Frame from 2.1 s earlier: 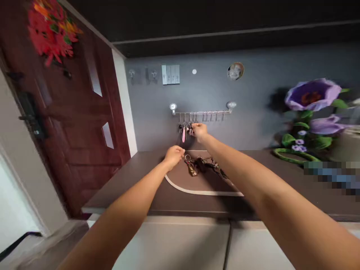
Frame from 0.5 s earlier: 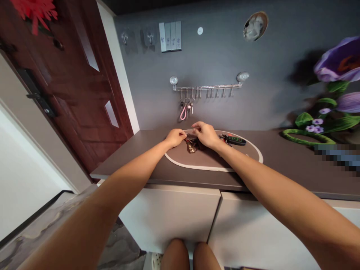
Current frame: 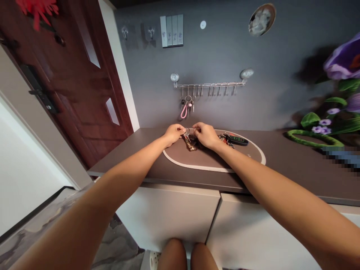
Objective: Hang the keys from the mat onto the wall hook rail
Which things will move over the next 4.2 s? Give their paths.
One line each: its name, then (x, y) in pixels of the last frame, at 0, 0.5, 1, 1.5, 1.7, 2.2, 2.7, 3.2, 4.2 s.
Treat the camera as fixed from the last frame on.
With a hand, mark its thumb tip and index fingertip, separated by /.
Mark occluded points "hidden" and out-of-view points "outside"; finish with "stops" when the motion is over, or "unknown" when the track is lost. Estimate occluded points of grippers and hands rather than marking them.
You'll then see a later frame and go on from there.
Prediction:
keys with brass pendant: (190, 143) (188, 137) (188, 136) (190, 136) (190, 136) (194, 132) (202, 121) (203, 111) (198, 110)
left hand: (185, 130)/(186, 131) (185, 122)/(185, 123) (185, 119)/(186, 120) (188, 120)/(188, 121) (189, 119)/(189, 120) (193, 121)/(193, 120) (189, 125)/(192, 128) (187, 126)/(189, 131) (187, 130)/(190, 133)
right hand: (196, 131)/(191, 128) (195, 130)/(191, 128) (192, 124)/(189, 123) (191, 124)/(190, 124) (193, 123)/(192, 124) (199, 118)/(197, 120) (209, 107)/(208, 110) (207, 98)/(206, 99) (201, 97)/(201, 97)

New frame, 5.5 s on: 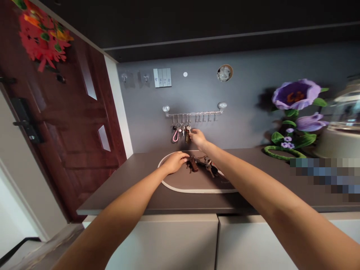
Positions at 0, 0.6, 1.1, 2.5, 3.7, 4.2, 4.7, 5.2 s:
small black-headed key set: (188, 164) (188, 164) (187, 164) (186, 159) (196, 141) (194, 126) (192, 127) (192, 131)
left hand: (187, 159)/(190, 157) (187, 160)/(190, 161) (184, 159)/(186, 160) (187, 151)/(187, 150) (186, 152)/(188, 154) (185, 153)/(187, 156) stops
right hand: (189, 132)/(191, 130) (195, 142)/(195, 138) (201, 151)/(198, 148) (189, 153)/(189, 154) (197, 135)/(197, 137) (194, 120)/(194, 121) (193, 121)/(192, 123) (193, 124)/(193, 126)

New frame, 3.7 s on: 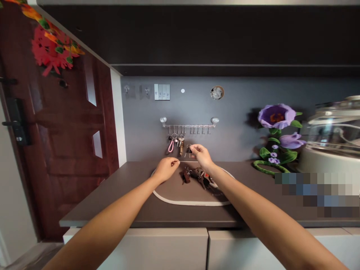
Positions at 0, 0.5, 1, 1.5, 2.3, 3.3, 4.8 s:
small black-headed key set: (189, 151) (188, 138) (186, 138) stops
right hand: (190, 146)/(190, 148) (188, 132)/(188, 133) (187, 133)/(187, 134) (187, 136)/(187, 137) (188, 140)/(188, 138) (188, 168)/(186, 167) (188, 156)/(189, 158)

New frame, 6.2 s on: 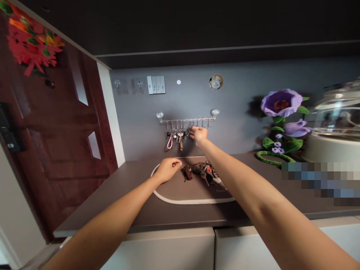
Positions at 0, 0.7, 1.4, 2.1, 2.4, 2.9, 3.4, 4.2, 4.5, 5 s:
black keys with brown leather fob: (188, 173) (188, 173) (188, 173) (189, 172) (188, 168) (188, 157) (183, 156) (188, 155) (192, 155) (198, 152)
left hand: (181, 164)/(183, 167) (181, 164)/(182, 167) (183, 167)/(186, 163) (185, 172)/(189, 170) (192, 161)/(192, 160) (188, 149)/(185, 151) (178, 141)/(179, 143) (178, 139)/(180, 141) (178, 143)/(180, 144) (192, 153)/(193, 160)
right hand: (193, 128)/(192, 128) (191, 130)/(192, 131) (194, 138)/(194, 134) (200, 155)/(199, 152) (202, 153)/(200, 150) (200, 153)/(197, 149) (193, 159)/(193, 158) (194, 154)/(193, 155) (198, 149)/(197, 150) (203, 144)/(200, 146)

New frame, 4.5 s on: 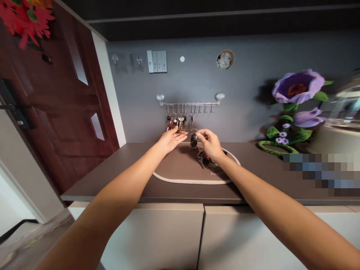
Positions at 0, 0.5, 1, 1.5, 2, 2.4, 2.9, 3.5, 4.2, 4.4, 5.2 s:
black keys with brown leather fob: (191, 139) (197, 136) (198, 134) (199, 120) (197, 121) (196, 123) stops
left hand: (178, 127)/(180, 128) (191, 138)/(192, 144) (193, 139)/(189, 146) (190, 144)/(187, 147) (191, 145)/(189, 149) (191, 145)/(188, 149) (191, 147)/(189, 150) (194, 151)/(196, 151) (198, 158)/(201, 159) (198, 157)/(200, 158) (195, 146)/(193, 146)
right hand: (197, 133)/(197, 135) (203, 128)/(200, 130) (202, 125)/(201, 128) (201, 112)/(201, 112) (199, 112)/(199, 112) (199, 115)/(199, 115) (199, 117)/(198, 118) (202, 124)/(202, 120) (204, 142)/(202, 140) (202, 143)/(200, 141) (200, 145)/(197, 143)

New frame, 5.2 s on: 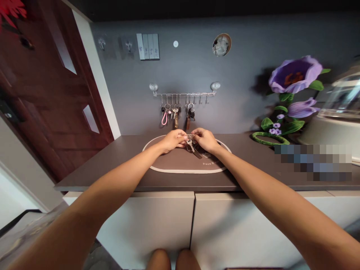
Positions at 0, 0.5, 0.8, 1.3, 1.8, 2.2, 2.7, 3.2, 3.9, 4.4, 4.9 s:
metal key bunch with rings: (191, 145) (189, 140) (186, 137) (187, 138) (188, 140) (191, 140) (195, 132) (199, 113) (196, 112) (198, 115) (197, 116)
left hand: (189, 137)/(187, 137) (183, 130)/(182, 131) (180, 130)/(180, 129) (182, 131)/(181, 131) (181, 131)/(180, 130) (187, 133)/(185, 134) (188, 135)/(187, 136) (187, 138)/(187, 141) stops
right hand: (194, 136)/(191, 134) (191, 133)/(190, 129) (187, 138)/(184, 135) (186, 139)/(182, 137) (188, 134)/(187, 135) (193, 128)/(193, 131) (198, 121)/(198, 124) (201, 102)/(201, 105) (198, 102)/(198, 103) (197, 107)/(198, 107) (197, 110)/(199, 111)

